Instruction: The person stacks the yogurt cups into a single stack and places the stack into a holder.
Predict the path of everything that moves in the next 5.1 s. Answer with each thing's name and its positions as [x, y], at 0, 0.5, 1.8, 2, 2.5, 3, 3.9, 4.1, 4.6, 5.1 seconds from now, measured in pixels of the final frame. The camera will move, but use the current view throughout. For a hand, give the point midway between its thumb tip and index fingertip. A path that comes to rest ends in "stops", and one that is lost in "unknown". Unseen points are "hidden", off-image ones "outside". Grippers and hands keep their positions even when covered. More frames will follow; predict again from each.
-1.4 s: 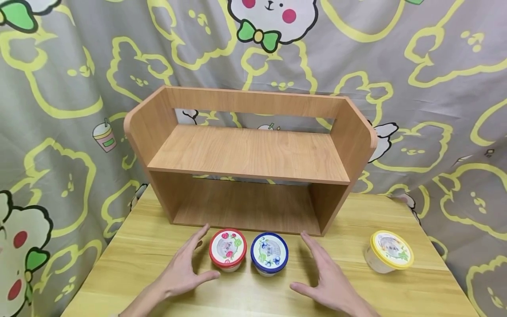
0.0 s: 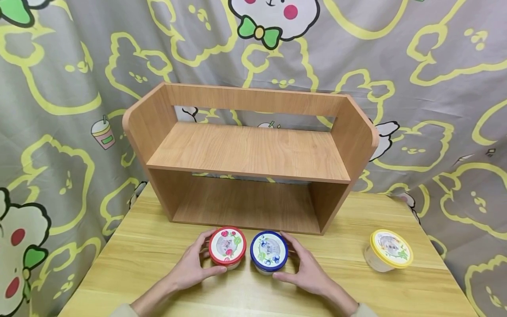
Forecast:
blue-lidded yogurt cup: [269, 252] [270, 252] [271, 252] [272, 252] [279, 246] [278, 236] [259, 222] [253, 221] [242, 221] [237, 223]
right hand: [277, 255] [274, 254] [275, 256] [277, 255] [284, 247] [284, 239] [265, 225] [258, 222] [248, 221] [243, 224]

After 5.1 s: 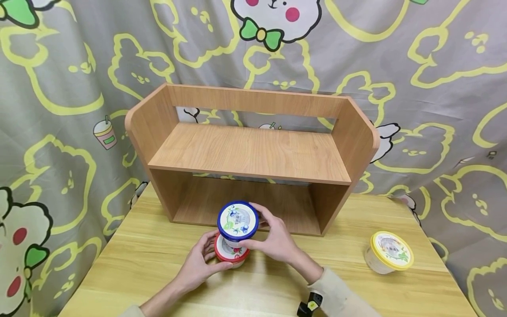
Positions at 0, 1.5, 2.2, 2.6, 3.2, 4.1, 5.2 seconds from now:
right hand: [244, 224] [238, 227] [238, 228] [239, 228] [255, 231] [296, 243] [356, 253]

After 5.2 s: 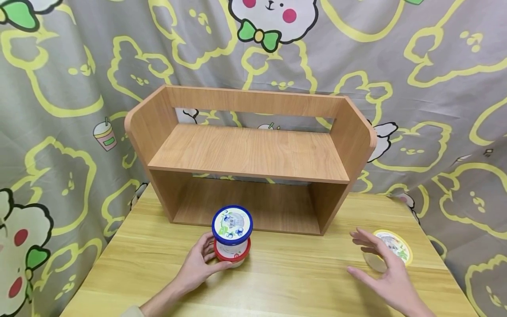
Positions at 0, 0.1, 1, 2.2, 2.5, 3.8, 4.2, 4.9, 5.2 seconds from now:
yellow-lidded yogurt cup: [389, 249] [389, 249] [389, 249] [389, 249] [389, 251] [384, 248] [378, 247] [360, 242] [351, 239]
right hand: [355, 251] [360, 251] [406, 247] [408, 254] [405, 254] [396, 252] [390, 250] [371, 245] [362, 243]

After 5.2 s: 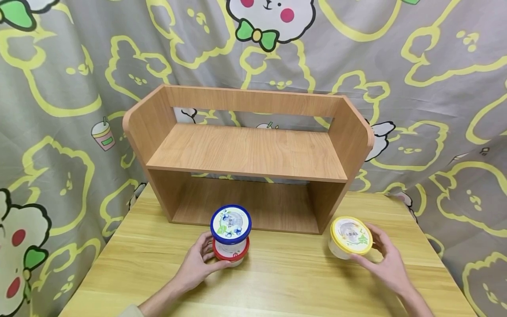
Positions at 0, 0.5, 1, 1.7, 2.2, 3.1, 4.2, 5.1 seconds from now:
yellow-lidded yogurt cup: [349, 238] [337, 234] [323, 231] [307, 224] [297, 221] [275, 217] [260, 201] [238, 203]
right hand: [361, 242] [348, 238] [333, 234] [317, 228] [307, 224] [285, 219] [269, 202] [249, 202]

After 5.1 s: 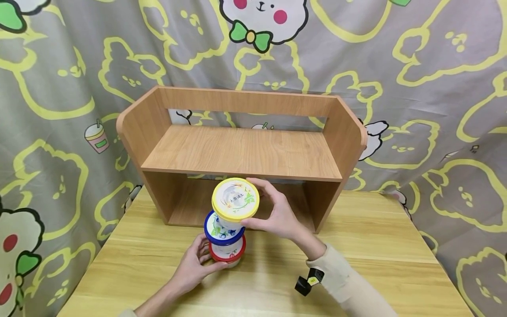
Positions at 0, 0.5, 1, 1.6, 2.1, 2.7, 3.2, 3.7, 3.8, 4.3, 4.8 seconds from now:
yellow-lidded yogurt cup: [234, 203] [230, 205] [228, 206] stops
right hand: [244, 202] [239, 203] [235, 204] [236, 203] [235, 204] [235, 204] [254, 210] [284, 214] [290, 214] [319, 214] [341, 211]

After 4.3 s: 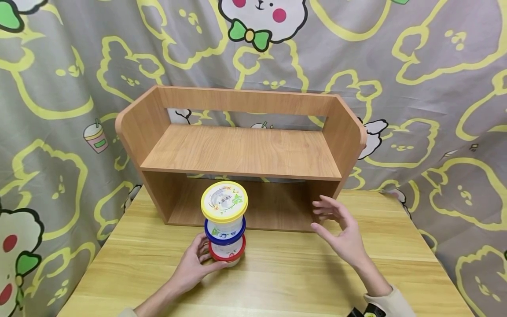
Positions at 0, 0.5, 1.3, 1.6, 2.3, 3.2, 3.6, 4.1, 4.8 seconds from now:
red-lidded yogurt cup: [227, 254] [227, 254] [227, 254] [227, 254] [227, 253] [227, 253] [227, 252] [225, 245] [223, 236]
blue-lidded yogurt cup: [225, 235] [225, 235] [225, 235] [225, 235] [225, 235] [225, 235] [225, 233] [221, 225] [219, 214]
yellow-lidded yogurt cup: [224, 207] [224, 207] [224, 207] [224, 207] [224, 207] [224, 207] [223, 205] [217, 197] [216, 181]
left hand: [220, 248] [221, 249] [220, 248] [221, 248] [221, 248] [221, 247] [222, 247] [219, 241] [216, 231]
right hand: [318, 213] [341, 210] [337, 208] [334, 208] [330, 207] stops

